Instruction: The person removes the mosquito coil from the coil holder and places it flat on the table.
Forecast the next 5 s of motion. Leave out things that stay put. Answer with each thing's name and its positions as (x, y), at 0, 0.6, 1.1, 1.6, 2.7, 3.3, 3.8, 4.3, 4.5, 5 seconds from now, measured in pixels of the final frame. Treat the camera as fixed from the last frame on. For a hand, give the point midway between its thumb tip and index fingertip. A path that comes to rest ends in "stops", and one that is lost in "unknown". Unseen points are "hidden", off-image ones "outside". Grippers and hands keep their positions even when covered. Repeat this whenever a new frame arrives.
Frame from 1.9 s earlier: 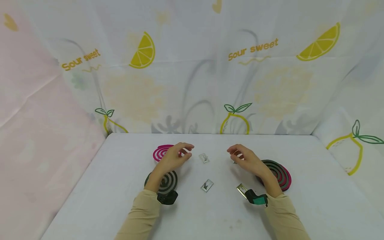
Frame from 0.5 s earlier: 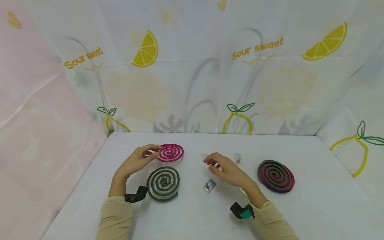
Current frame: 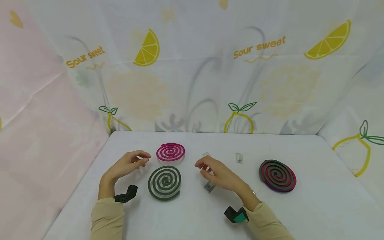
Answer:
green mosquito coil: (165, 181) (165, 181) (165, 182) (165, 182) (165, 181) (164, 180) (165, 178) (170, 175) (173, 174) (181, 170)
left hand: (146, 160) (149, 169) (151, 172) (151, 174) (152, 171) (153, 169) (153, 168) (157, 165) (160, 165) (168, 162)
right hand: (195, 170) (180, 177) (173, 178) (174, 177) (174, 177) (173, 174) (175, 172) (178, 169) (181, 167) (187, 163)

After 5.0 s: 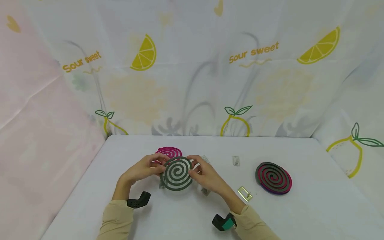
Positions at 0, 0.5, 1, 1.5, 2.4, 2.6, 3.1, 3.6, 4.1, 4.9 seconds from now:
green mosquito coil: (178, 173) (184, 170) (192, 169) (198, 169) (211, 166) (214, 165) (220, 164) (226, 163) (232, 162) (240, 162)
left hand: (164, 165) (170, 164) (177, 164) (183, 164) (196, 161) (198, 160) (204, 159) (210, 159) (215, 158) (223, 159)
right hand: (184, 166) (190, 163) (197, 161) (203, 161) (215, 158) (217, 156) (224, 154) (230, 154) (235, 153) (244, 152)

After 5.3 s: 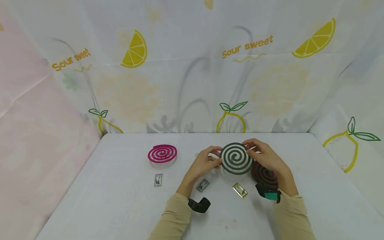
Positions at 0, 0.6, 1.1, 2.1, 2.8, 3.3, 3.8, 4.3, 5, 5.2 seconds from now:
green mosquito coil: (236, 158) (239, 157) (242, 157) (252, 160) (259, 163) (263, 166) (266, 169) (268, 172) stops
left hand: (219, 155) (222, 154) (226, 155) (237, 160) (243, 164) (248, 168) (250, 171) stops
right hand: (242, 148) (246, 147) (249, 147) (259, 149) (264, 152) (267, 155) stops

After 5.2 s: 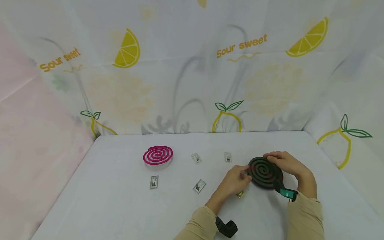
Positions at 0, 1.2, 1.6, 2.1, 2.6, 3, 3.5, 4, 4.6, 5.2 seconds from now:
left hand: (247, 173) (242, 167) (231, 161) (207, 155) (192, 152) (182, 151) (168, 147) (147, 144) (140, 149) (141, 154)
right hand: (262, 157) (258, 150) (246, 147) (225, 148) (211, 151) (205, 153) (194, 154) (182, 155) (172, 153) (168, 154)

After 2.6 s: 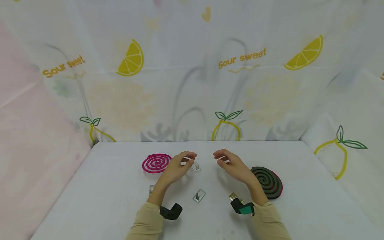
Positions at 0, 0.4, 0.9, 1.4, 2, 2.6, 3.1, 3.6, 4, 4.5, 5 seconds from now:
pink mosquito coil: (157, 163) (157, 163) (157, 163) (157, 163) (157, 163) (158, 163) (157, 162) (157, 160) (160, 159) (163, 159) (168, 159)
left hand: (192, 159) (182, 159) (168, 154) (147, 151) (140, 156) (141, 161) (141, 160) (141, 158) (142, 155) (145, 154) (151, 153)
right hand: (211, 159) (205, 161) (194, 162) (182, 163) (172, 161) (167, 161) (167, 161) (167, 160) (169, 158) (173, 157) (178, 157)

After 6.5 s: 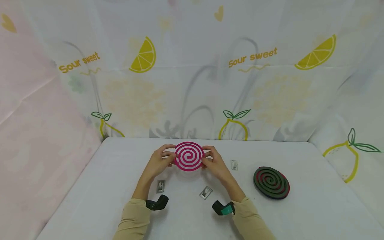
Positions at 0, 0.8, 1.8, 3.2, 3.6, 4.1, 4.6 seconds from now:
pink mosquito coil: (189, 156) (197, 158) (212, 162) (238, 164) (246, 165) (248, 167) (254, 170)
left hand: (173, 151) (181, 154) (196, 161) (224, 165) (231, 166) (234, 167) (239, 169)
right hand: (198, 154) (206, 155) (221, 158) (247, 159) (254, 159) (256, 161) (262, 163)

